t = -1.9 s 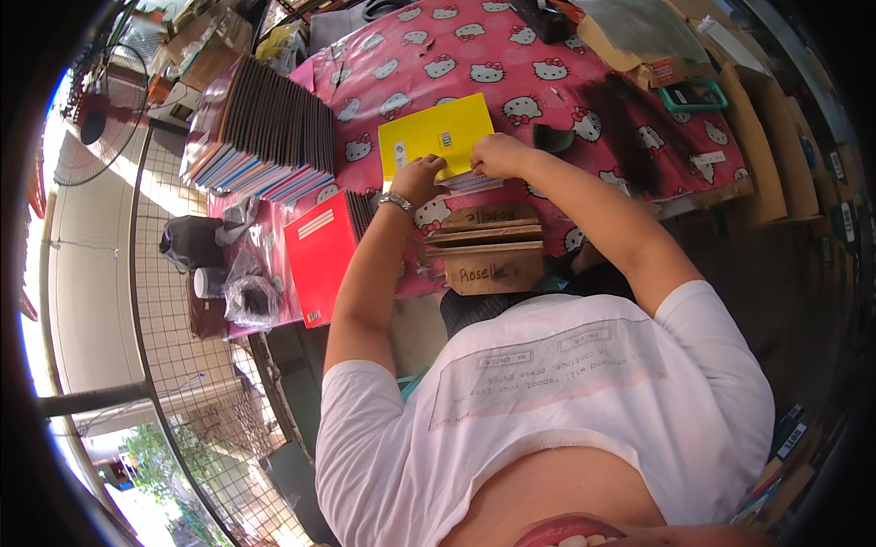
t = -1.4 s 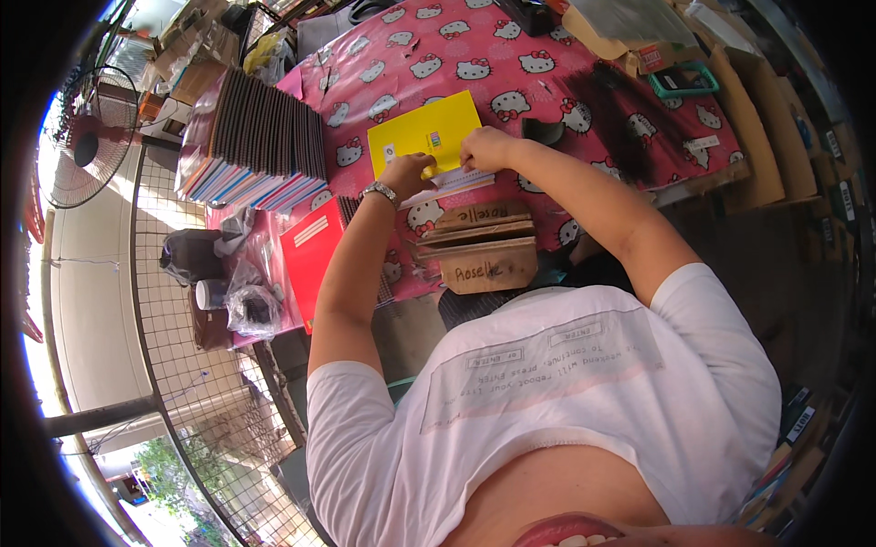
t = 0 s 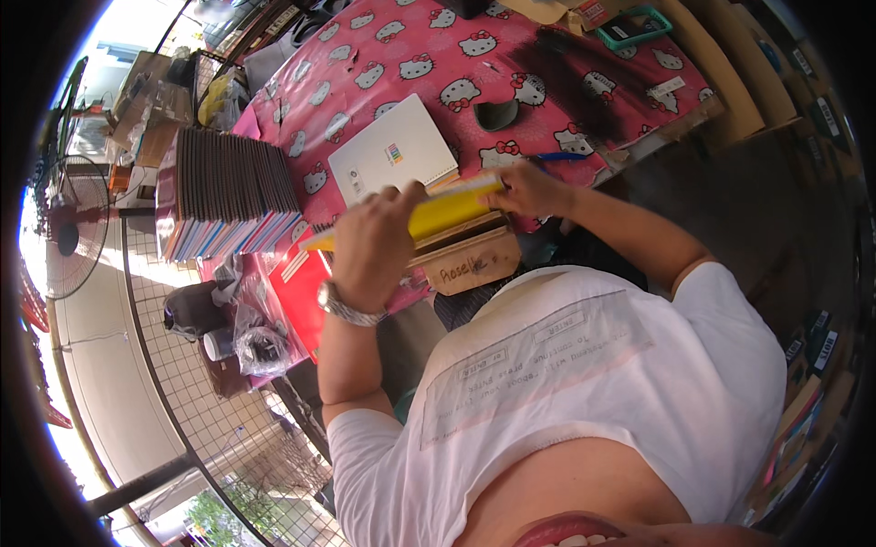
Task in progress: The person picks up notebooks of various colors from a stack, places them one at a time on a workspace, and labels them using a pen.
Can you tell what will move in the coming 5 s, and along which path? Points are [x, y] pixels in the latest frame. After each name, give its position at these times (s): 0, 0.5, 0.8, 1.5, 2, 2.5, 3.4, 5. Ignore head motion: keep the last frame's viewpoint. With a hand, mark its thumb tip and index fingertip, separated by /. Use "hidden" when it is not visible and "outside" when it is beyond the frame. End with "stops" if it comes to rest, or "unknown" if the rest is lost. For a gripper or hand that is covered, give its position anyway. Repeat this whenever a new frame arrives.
yellow notebook: [427, 215] [405, 244] [405, 240] [400, 247] [399, 248] [397, 242] [406, 250] [388, 258]
dark curved rubber pad: [497, 115] [497, 115] [497, 115] [497, 115] [497, 115] [497, 115] [480, 116] [482, 198]
black spiral binding coil: hidden hidden [534, 82] [547, 154] [537, 171] [530, 181] [532, 197] [532, 200]
left hand: [400, 213]/[414, 197] [475, 217]/[468, 205] [479, 211]/[468, 199] [472, 210]/[471, 203] [472, 210]/[473, 201] [475, 210]/[471, 198] [489, 222]/[488, 212] [471, 230]/[454, 225]
right hand: [481, 203]/[469, 187] [511, 142]/[507, 132] [526, 82]/[522, 74] [524, 179]/[499, 172] [532, 176]/[495, 185] [506, 197]/[494, 187] [473, 130]/[493, 97] [494, 208]/[457, 204]

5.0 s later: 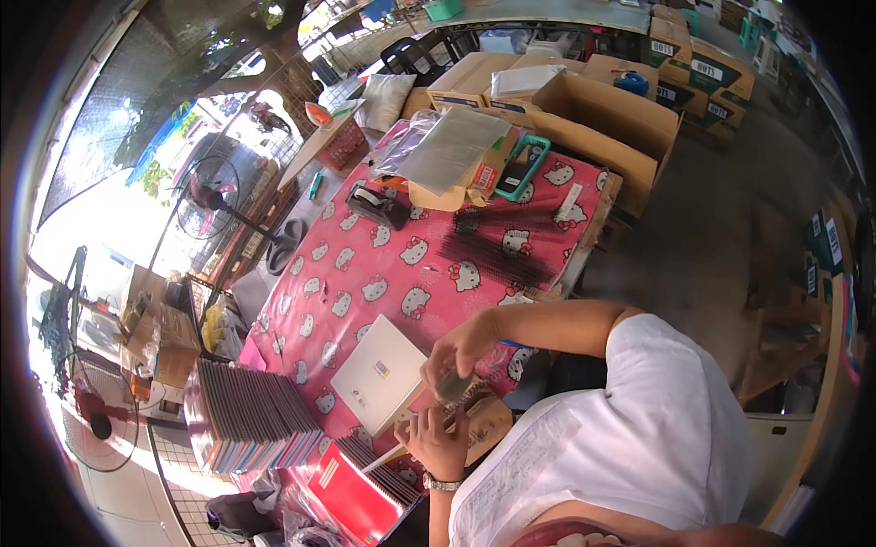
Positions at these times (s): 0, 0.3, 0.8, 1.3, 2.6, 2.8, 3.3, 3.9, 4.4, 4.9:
yellow notebook: [400, 450] [397, 448] [401, 450] [437, 418] [444, 415] [443, 414] [442, 414] [442, 416] [442, 404] [432, 391]
dark curved rubber pad: [453, 384] [447, 399] [442, 399] [417, 411] [427, 414] [415, 418] [407, 421] [399, 414] [436, 327] [436, 323]
blue-handled pliers: [509, 343] [509, 343] [509, 343] [509, 343] [509, 343] [509, 343] [509, 343] [509, 343] [509, 343] [478, 327]
black spiral binding coil: [493, 369] [483, 378] [496, 358] [461, 380] [499, 370] [489, 376] [475, 385] [461, 398] [445, 387] [418, 373]
left hand: [457, 410]/[441, 411] [457, 410]/[441, 411] [456, 410]/[424, 404] [433, 426]/[415, 426] [433, 433]/[415, 431] [431, 435]/[413, 433] [429, 436]/[408, 436] [400, 449]/[392, 441] [390, 444]/[383, 436] [380, 424]/[374, 419]
right hand: [463, 389]/[438, 395] [467, 396]/[443, 401] [456, 400]/[433, 405] [438, 406]/[413, 416] [448, 410]/[418, 416] [436, 418]/[411, 429] [430, 417]/[405, 427] [420, 424]/[396, 431] [455, 340]/[435, 313] [507, 304]/[502, 288]

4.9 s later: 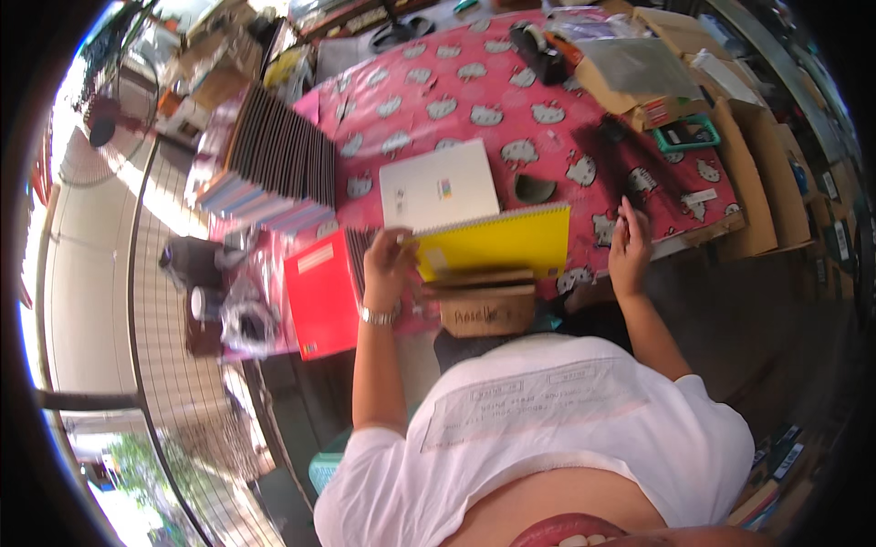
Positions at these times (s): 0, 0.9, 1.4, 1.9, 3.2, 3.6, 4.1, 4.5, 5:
yellow notebook: [490, 243] [478, 244] [495, 240] [306, 284] [331, 289] stops
white notebook: [438, 187] [438, 187] [438, 187] [438, 187] [445, 183] [440, 185] [436, 167] [472, 243] [430, 270]
blue-handled pliers: [623, 226] [505, 246] [443, 291] [548, 235] [592, 253] stops
black spiral binding coil: [493, 217] [487, 205] [484, 209] [268, 298] [290, 304] stops
black spiral binding coil: hidden hidden hidden hidden [638, 155] [590, 174] [580, 178] [595, 182] [555, 259]
left hand: [413, 240]/[411, 231] [419, 238]/[413, 234] [409, 250]/[409, 241] [280, 338]/[280, 334] [454, 231]/[453, 220] [450, 229]/[455, 216] [430, 205]/[436, 191] [452, 240]/[461, 222] [502, 246]/[496, 238]
right hand: [604, 224]/[611, 207] [515, 252]/[518, 214] [439, 272]/[433, 274] [566, 215]/[548, 212] [628, 152]/[629, 143] [588, 170]/[578, 165] [577, 188]/[565, 181] [594, 198]/[580, 184] [538, 274]/[533, 230]

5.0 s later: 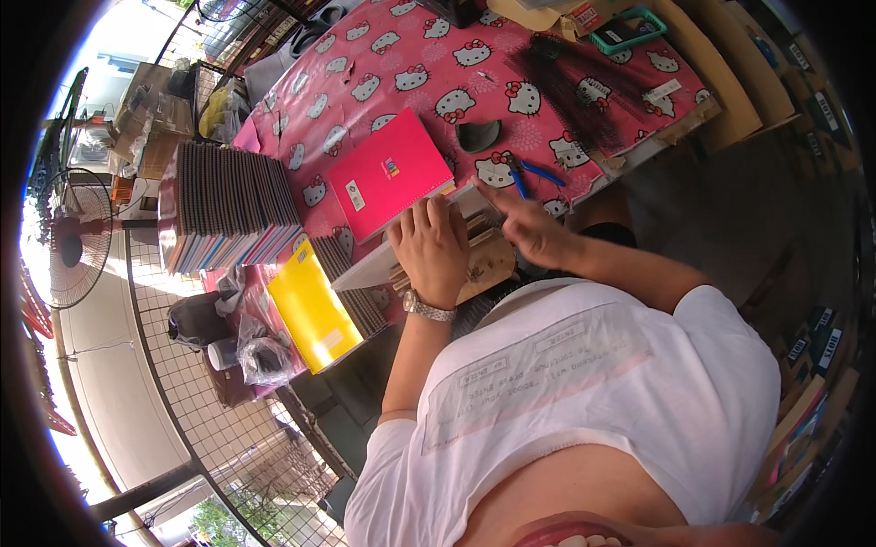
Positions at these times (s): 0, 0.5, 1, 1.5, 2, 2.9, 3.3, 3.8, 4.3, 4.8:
white notebook: [390, 257] [390, 256] [391, 254] [387, 253] [391, 262] [390, 267] [392, 268] [397, 268] [396, 270] [418, 258]
dark curved rubber pad: [478, 135] [478, 135] [478, 135] [478, 135] [469, 138] [497, 206] [501, 208] [481, 219] [480, 215] [436, 239]
black spiral binding coil: [509, 205] [508, 169] [506, 169] [501, 176] [513, 201] [525, 218] [528, 219] [539, 214] [558, 196] [518, 205]
left hand: [453, 209]/[443, 203] [458, 208]/[446, 201] [458, 197]/[448, 194] [475, 209]/[466, 191] [470, 218]/[464, 211] [483, 236]/[467, 225] [487, 241]/[467, 231] [484, 242]/[461, 236] [482, 244]/[447, 234] [453, 249]/[424, 245]
right hand: [493, 228]/[479, 182] [505, 180]/[477, 176] [496, 179]/[473, 174] [489, 193]/[467, 178] [466, 164]/[469, 131] [507, 203]/[473, 209] [505, 224]/[475, 221] [498, 226]/[469, 222] [488, 233]/[459, 228] [459, 236]/[428, 237]

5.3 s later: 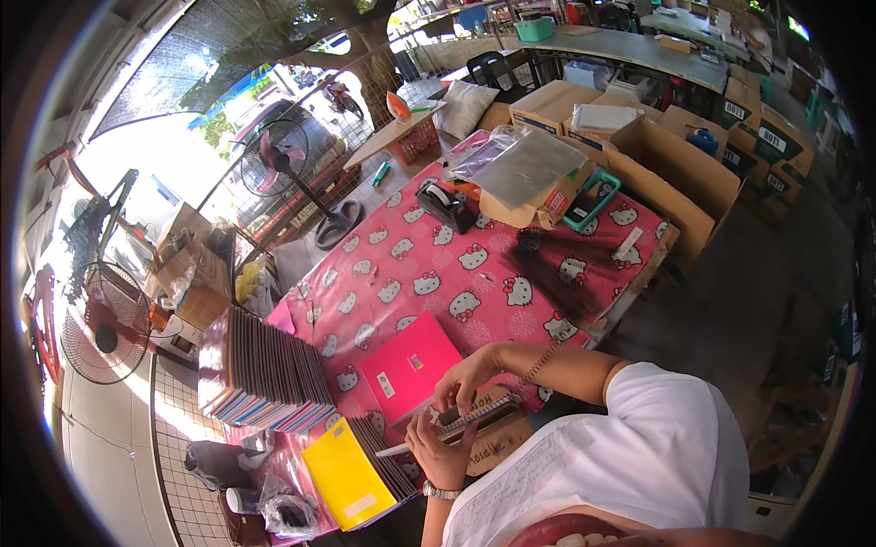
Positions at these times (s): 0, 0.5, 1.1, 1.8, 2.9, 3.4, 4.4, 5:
white notebook: [449, 429] [446, 433] [448, 432] [463, 424] [461, 409] [440, 414] [428, 416] [293, 500]
dark curved rubber pad: [448, 413] [433, 416] [422, 433] [423, 426] [491, 321] stops
blue-handled pliers: hidden hidden hidden hidden [530, 360] [533, 307] [431, 450] [521, 367]
black spiral binding coil: [511, 390] [504, 397] [490, 409] [500, 406] [461, 391] [459, 383] [452, 383] [409, 429]
left hand: [468, 426]/[430, 412] [443, 441]/[422, 441] [443, 442]/[415, 441] [436, 445]/[417, 440] [394, 431]/[399, 434] [408, 427]/[401, 423] [399, 437]/[394, 430] [285, 438]/[287, 437]
right hand: [458, 409]/[441, 418] [447, 415]/[425, 429] [438, 431]/[421, 437] [442, 431]/[420, 432] [527, 372]/[518, 338] [520, 323]/[520, 283] [439, 455]/[422, 436] [534, 372]/[516, 353]

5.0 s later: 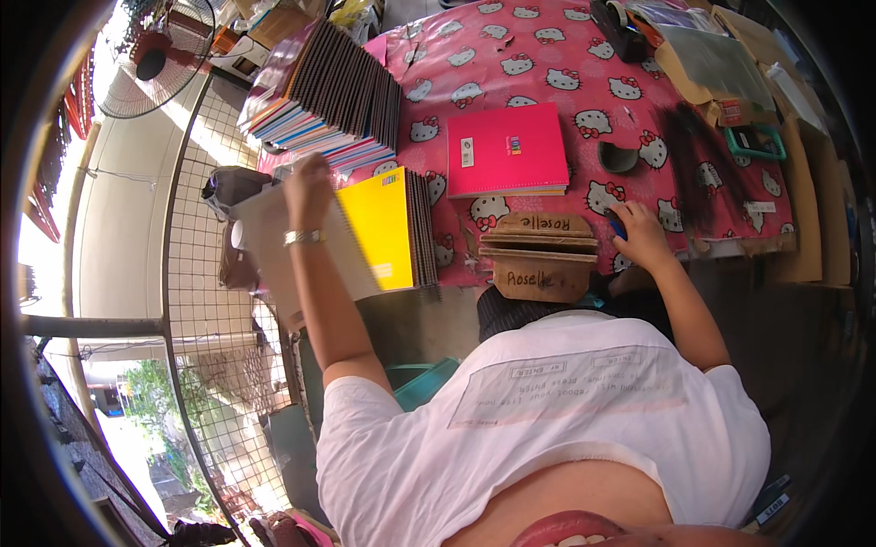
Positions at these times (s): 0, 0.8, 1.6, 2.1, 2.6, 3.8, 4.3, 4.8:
white notebook: [304, 249] [371, 230] [425, 221] stops
pink notebook: [506, 149] [506, 149] [506, 131] [539, 221] [507, 217] [507, 219] [510, 229] [511, 235]
dark curved rubber pad: [617, 157] [617, 157] [617, 157] [617, 157] [617, 157] [617, 157] [608, 151] [594, 199]
black spiral binding coil: [468, 212] [401, 231] [416, 227] [437, 221] stops
black spiral binding coil: hidden [682, 157] [699, 157] [654, 187] [645, 220] [627, 223] [621, 239] [604, 240]
left hand: [326, 171]/[328, 171] [357, 248]/[339, 237] [490, 163]/[502, 150] [530, 222]/[543, 209] [576, 225]/[572, 212] [592, 229]/[596, 208] [595, 241]/[596, 226] [572, 248]/[558, 229]
right hand: [619, 237]/[615, 206] [674, 164]/[682, 161] [697, 154]/[696, 134] [654, 204]/[642, 170] [627, 221]/[618, 203] [618, 229]/[609, 206] [608, 171]/[609, 158] [608, 212]/[582, 197]

